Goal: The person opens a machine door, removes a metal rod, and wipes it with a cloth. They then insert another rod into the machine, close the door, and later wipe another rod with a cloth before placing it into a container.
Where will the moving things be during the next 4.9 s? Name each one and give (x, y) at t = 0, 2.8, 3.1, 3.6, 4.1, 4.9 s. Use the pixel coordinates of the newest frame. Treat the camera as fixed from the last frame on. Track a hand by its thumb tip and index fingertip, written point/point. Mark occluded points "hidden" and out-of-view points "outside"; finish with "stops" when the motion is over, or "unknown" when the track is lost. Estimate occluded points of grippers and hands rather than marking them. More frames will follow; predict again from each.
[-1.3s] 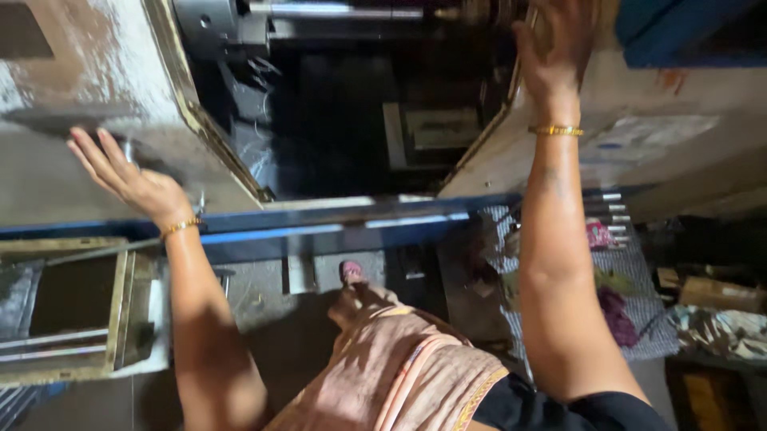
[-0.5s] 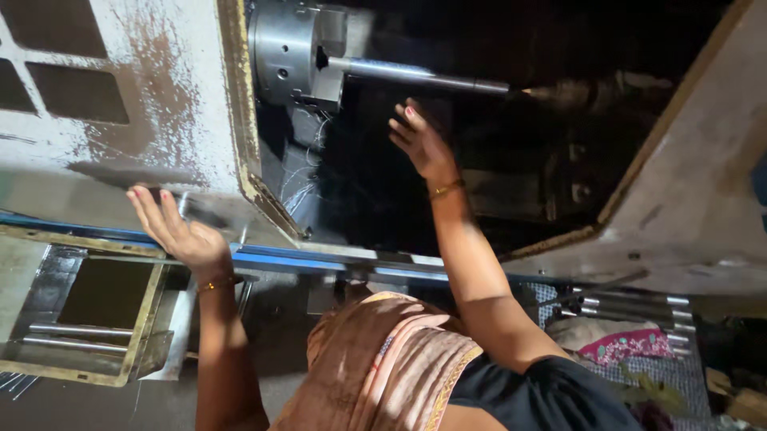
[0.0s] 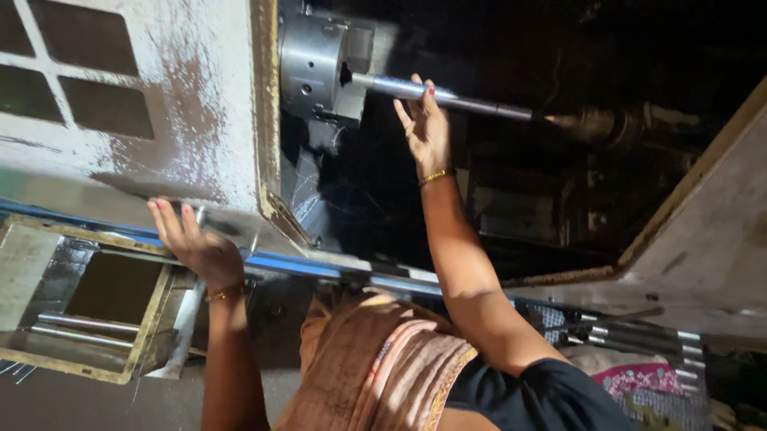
shiny silver metal rod: (441, 97) (570, 428) outside outside outside outside
beige cloth with pink floral border: (623, 374) (623, 374) (623, 374) (657, 358) (658, 384) (620, 392)
left hand: (196, 230)/(185, 206) (285, 218)/(278, 186) (429, 277)/(450, 267) (530, 330)/(553, 321) (590, 378)/(613, 393) (578, 312)/(565, 310)
right hand: (432, 73)/(426, 62) outside/(571, 428) outside outside (644, 375)/(657, 365) (608, 350)/(603, 350)

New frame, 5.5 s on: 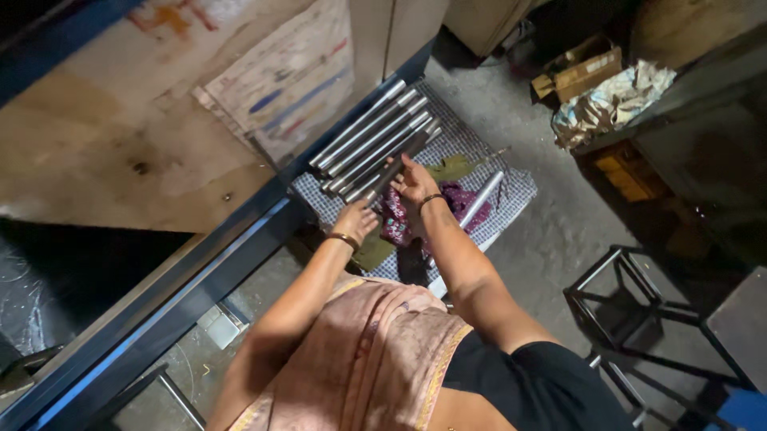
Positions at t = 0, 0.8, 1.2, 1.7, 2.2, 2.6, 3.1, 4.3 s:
dark metal rod with shiny ends: (393, 170) (342, 201) (256, 253) (171, 313) (17, 229) outside outside outside
left hand: (370, 185)/(373, 189) (264, 237)/(301, 235) (198, 307)/(215, 305) (147, 367)/(135, 355) outside outside outside outside
right hand: (395, 138)/(383, 145) (331, 219)/(327, 195) (249, 279)/(241, 250) (174, 320)/(167, 294) (28, 235)/(14, 204) outside outside outside

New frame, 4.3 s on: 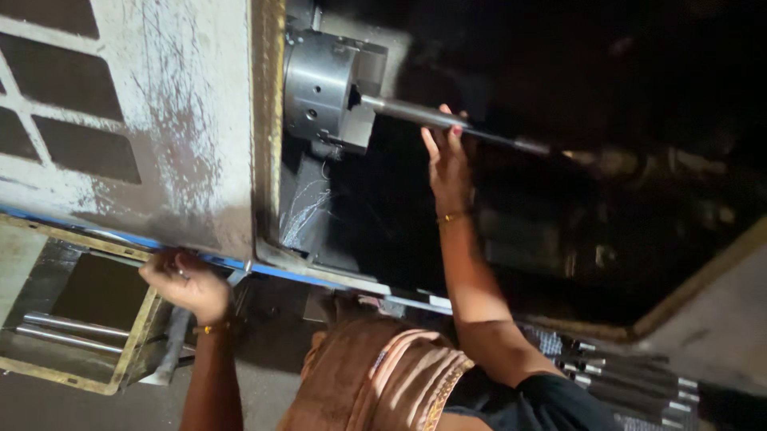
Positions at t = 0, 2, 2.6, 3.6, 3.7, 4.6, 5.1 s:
left hand: (178, 254)/(172, 253) (181, 218)/(178, 212) (186, 216)/(184, 209) (174, 223)/(172, 216) (177, 225)/(174, 218) (174, 233)/(172, 225) (175, 233)/(173, 226)
right hand: (460, 124)/(462, 106) (634, 226)/(652, 237) (647, 246)/(723, 240) (672, 283)/(700, 267) (674, 288)/(700, 268) (680, 315)/(700, 284) (687, 323)/(700, 294)

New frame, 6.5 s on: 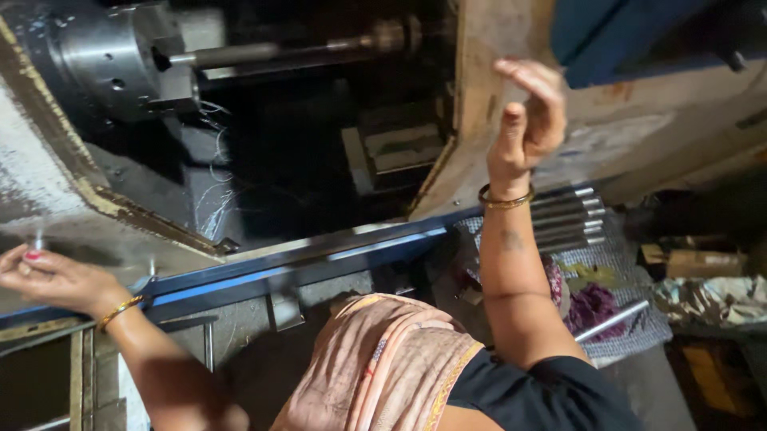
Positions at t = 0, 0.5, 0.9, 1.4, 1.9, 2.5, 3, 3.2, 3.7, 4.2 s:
white sliding machine door with windows: (42, 204) (41, 198) (41, 195) (40, 191) (120, 157) (219, 146) (239, 141) (241, 138) (269, 174) (269, 174)
right hand: (514, 108)/(520, 72) (667, 54)/outside (745, 13)/outside (477, 124)/(507, 85) (476, 128)/(510, 88) (485, 134)/(514, 91) (484, 135)/(509, 81) (523, 138)/(522, 84) (546, 231)/(504, 209) (528, 316)/(522, 307)

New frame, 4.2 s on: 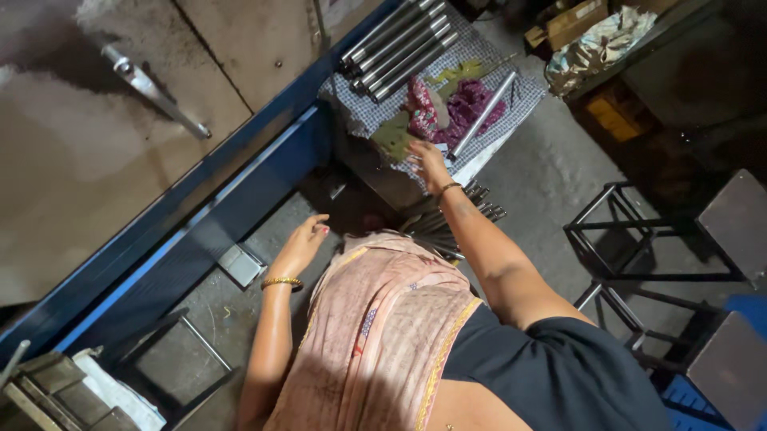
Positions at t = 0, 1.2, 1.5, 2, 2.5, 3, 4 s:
beige cloth with pink floral border: (425, 108) (444, 66) (447, 64) (375, 130) (421, 107) (382, 100) (349, 115)
left hand: (325, 229)/(324, 216) (385, 153)/(382, 145) (390, 153)/(387, 144) (380, 107)/(386, 99) (385, 79)/(396, 76) (365, 91)/(388, 68) (352, 112)/(369, 105)
right hand: (408, 135)/(403, 131) (473, 30)/(467, 25) (457, 21)/(456, 24) (410, 87)/(400, 88) (409, 52)/(386, 24) (370, 74)/(381, 34) (453, 123)/(474, 115)

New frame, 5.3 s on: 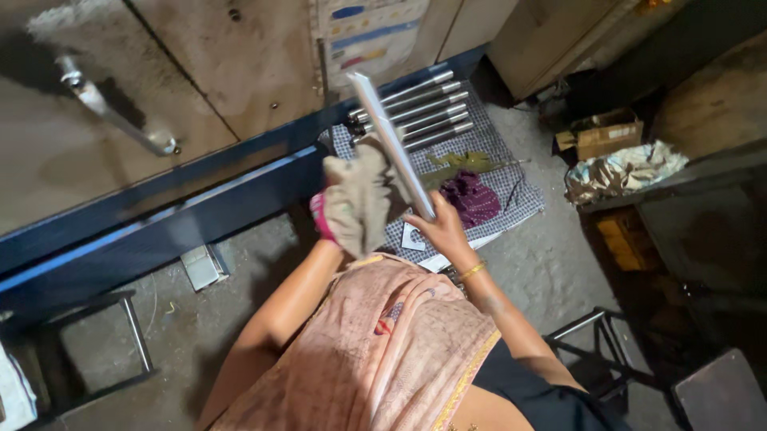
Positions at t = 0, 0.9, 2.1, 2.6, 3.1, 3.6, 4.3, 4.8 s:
shiny silver metal rod: (392, 146) (303, 214) (312, 213) (303, 216) (252, 193) (267, 189) (265, 198) (251, 232)
beige cloth with pink floral border: (357, 200) (295, 145) (189, 144) (311, 157) (383, 197) (371, 208) (371, 208) (400, 234)
left hand: (354, 164)/(369, 155) (266, 113)/(278, 94) (173, 105)/(171, 79) (306, 124)/(306, 106) (386, 181)/(388, 165) (376, 196)/(383, 175) (288, 189)/(300, 138) (214, 154)/(232, 176)
right hand: (408, 220)/(422, 204) (377, 231)/(381, 212) (403, 255)/(399, 235) (385, 240)/(391, 218) (386, 235)/(376, 206) (425, 121)/(393, 122) (370, 228)/(361, 187) (388, 194)/(375, 201)

